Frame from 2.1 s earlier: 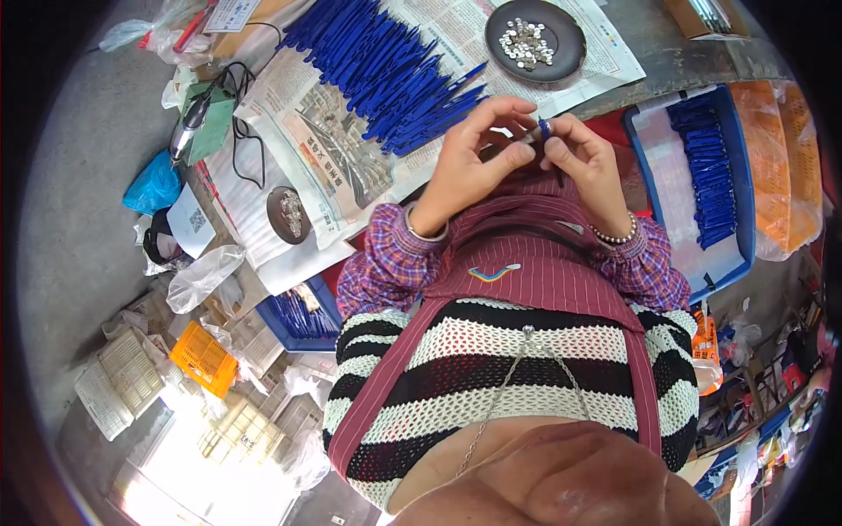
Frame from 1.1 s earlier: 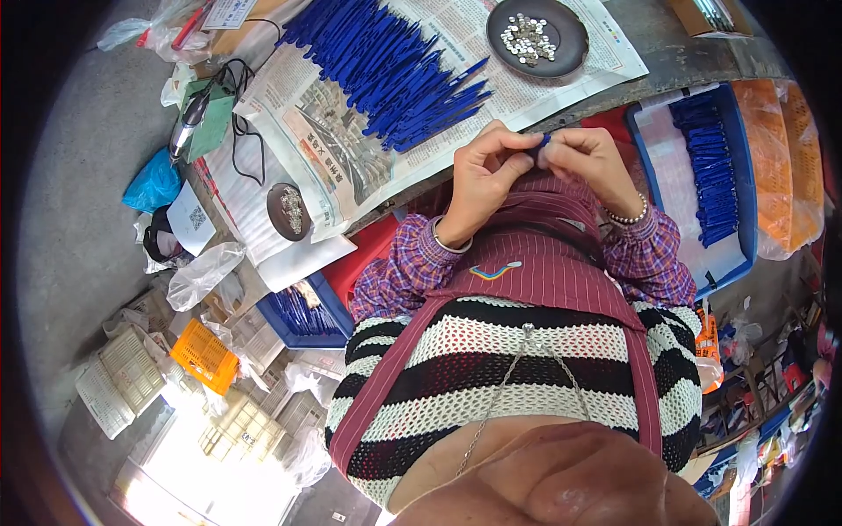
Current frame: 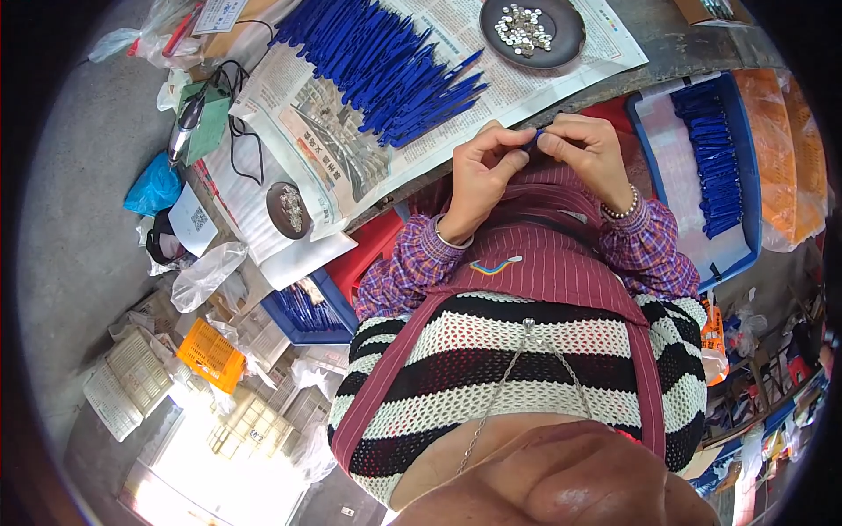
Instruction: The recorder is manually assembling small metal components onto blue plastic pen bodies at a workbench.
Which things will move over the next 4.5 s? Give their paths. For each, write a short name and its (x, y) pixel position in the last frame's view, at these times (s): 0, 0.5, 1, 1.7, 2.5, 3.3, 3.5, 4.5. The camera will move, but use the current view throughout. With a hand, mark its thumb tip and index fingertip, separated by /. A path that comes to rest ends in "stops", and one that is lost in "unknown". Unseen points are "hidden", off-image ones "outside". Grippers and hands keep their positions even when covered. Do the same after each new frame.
blue plastic pen body: (537, 137) (525, 132) (627, 154) (721, 239) (720, 217) hidden hidden hidden
blue tray of pens with white lining: (696, 176) (696, 176) (696, 176) (696, 176) (696, 176) (689, 161) (694, 162) (695, 171)
left hand: (526, 157)/(532, 137) (523, 147)/(520, 122) (550, 168)/(553, 136) (552, 215)/(560, 201) (558, 235)/(567, 224) (587, 221)/(597, 202) (637, 185)/(635, 149) (635, 156)/(636, 149)
right hand: (542, 142)/(542, 140) (537, 128)/(531, 125) (652, 120)/(632, 119) (730, 227)/(735, 223) (723, 209)/(733, 212) (722, 229)/(744, 228) (718, 256)/(734, 253) (711, 270)/(724, 267)

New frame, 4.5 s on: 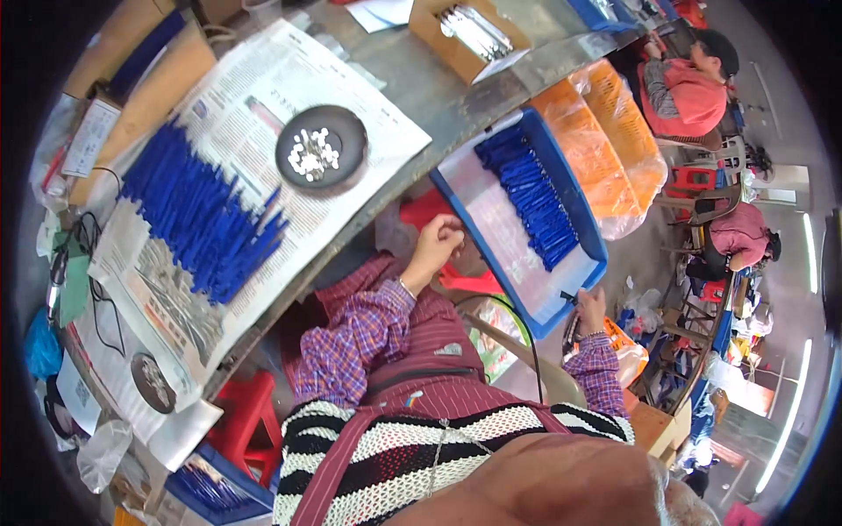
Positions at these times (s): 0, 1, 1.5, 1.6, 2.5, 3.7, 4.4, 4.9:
blue tray of pens with white lining: (522, 217) (482, 227) stops
left hand: (457, 235)/(457, 228) (412, 370)/(433, 358) (492, 521)/(534, 502) (499, 510)/(538, 491) (529, 475)/(561, 466) (447, 499)/(479, 501) (337, 397)/(343, 401) (359, 380)/(359, 377)
right hand: (579, 288)/(590, 277) (367, 312)/(356, 298) (323, 354)/(308, 350) (324, 358)/(311, 356) (328, 366)/(316, 363) (332, 373)/(318, 368) (319, 221)/(302, 203) (286, 229)/(265, 204)

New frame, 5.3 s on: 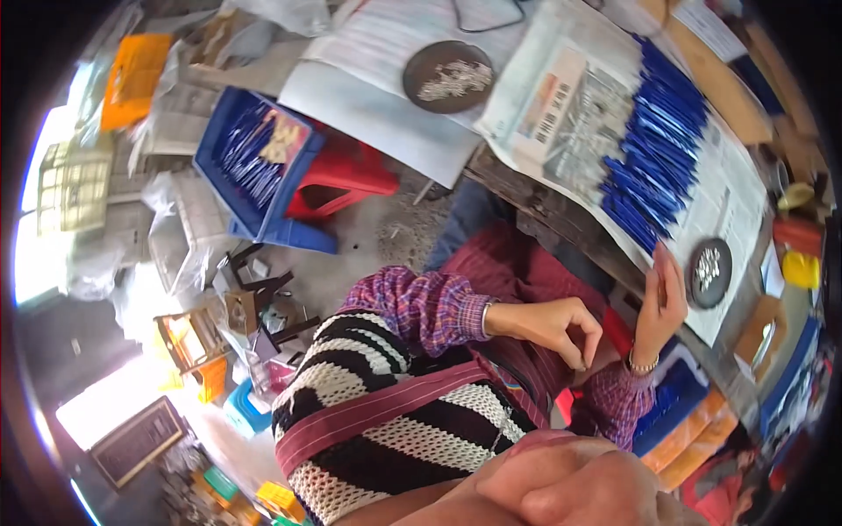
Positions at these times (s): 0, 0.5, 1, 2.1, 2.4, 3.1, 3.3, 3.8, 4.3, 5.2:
left hand: (581, 368)/(584, 365) (572, 374)/(577, 375) (573, 373)/(574, 374) (639, 482)/(682, 478) (650, 471)/(700, 465) (647, 475)/(689, 465) (625, 511)/(668, 508) (620, 486)/(653, 487) (693, 12)/(696, 12) (663, 105)/(689, 113)
right hand: (657, 271)/(661, 249) (631, 302)/(630, 289) (616, 319)/(610, 306) (790, 248)/(791, 241) (793, 276)/(794, 271) (786, 280)/(787, 274) (790, 280)/(791, 274) (822, 309)/(827, 294) (515, 346)/(536, 280) (478, 343)/(468, 310)

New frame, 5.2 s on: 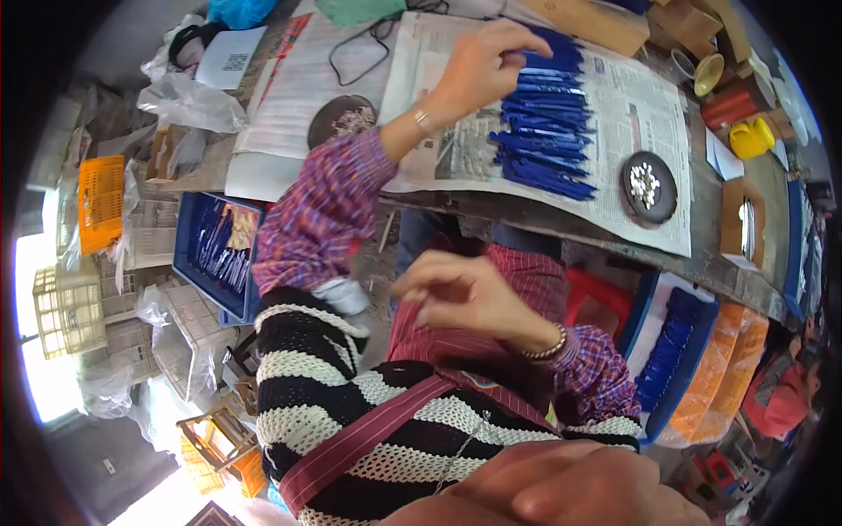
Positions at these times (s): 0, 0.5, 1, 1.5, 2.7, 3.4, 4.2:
blue plastic pen body: hidden hidden (546, 183) (558, 189) (569, 291) (549, 287) (554, 281)
left hand: (521, 60)/(544, 53) (498, 247)/(510, 241) (529, 315)/(539, 315) (531, 314)/(540, 312) (530, 287)/(535, 284) (523, 296)/(523, 291) (335, 135)/(335, 122)
right hand: (423, 322)/(401, 295) (596, 204)/(595, 186) (586, 192)/(587, 183) (585, 202)/(584, 191) (568, 282)/(559, 280) (536, 297)/(543, 286) (544, 287)/(543, 281)

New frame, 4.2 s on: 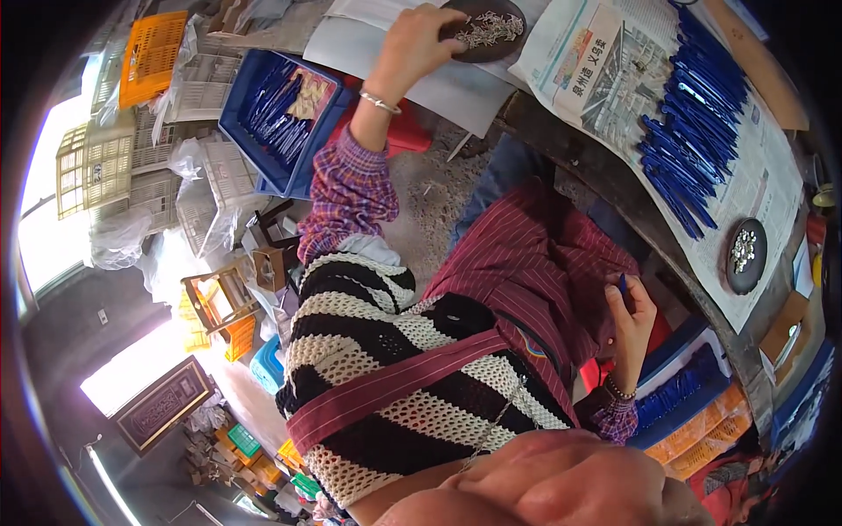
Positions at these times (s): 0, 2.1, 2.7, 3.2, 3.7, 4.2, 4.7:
blue plastic pen body: (624, 289) (630, 295) (613, 291) (622, 302) (620, 299) (620, 299) (616, 306)
left hand: (459, 34)/(463, 20) (622, 271)/(625, 266) (616, 264)/(617, 260) (624, 274)/(625, 269) (619, 274)/(621, 267) (619, 275)/(624, 267) (622, 287)/(633, 279)
right hand: (611, 289)/(612, 283) (636, 287)/(639, 273) (621, 284)/(620, 275) (629, 294)/(627, 284) (629, 289)/(627, 278) (629, 289)/(626, 280) (630, 296)/(626, 289)

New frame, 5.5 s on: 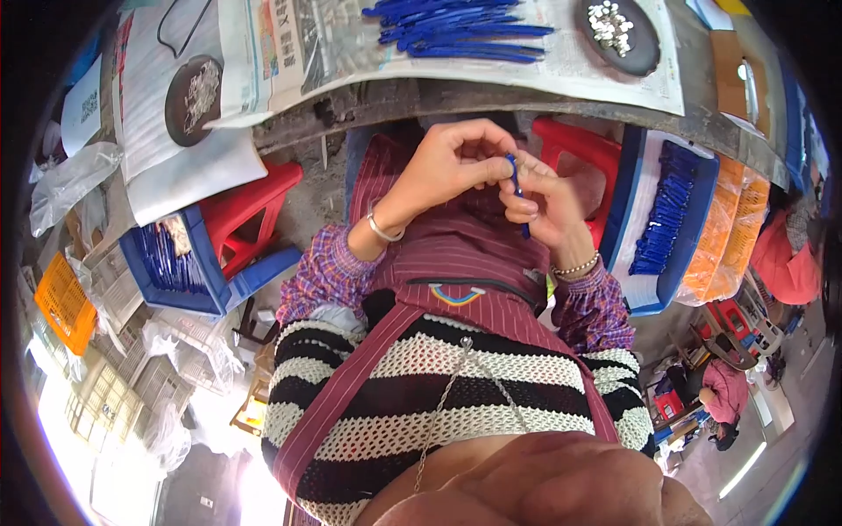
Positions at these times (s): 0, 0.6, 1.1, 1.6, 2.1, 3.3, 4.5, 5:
blue plastic pen body: (518, 192) (490, 151) (501, 155) (505, 156) (516, 133) (504, 132) (499, 136) (497, 130)
left hand: (508, 166)/(511, 154) (487, 156)/(489, 144) (495, 164)/(500, 149) (500, 163)/(505, 150) (503, 145)/(510, 128) (491, 142)/(502, 127) (489, 145)/(498, 129) (482, 139)/(491, 122)
right hand: (522, 170)/(514, 169) (586, 125)/(581, 112) (620, 72)/(624, 57) (635, 84)/(634, 71) (552, 133)/(547, 125) (520, 138)/(514, 123) (514, 140)/(513, 126) (513, 135)/(503, 132)

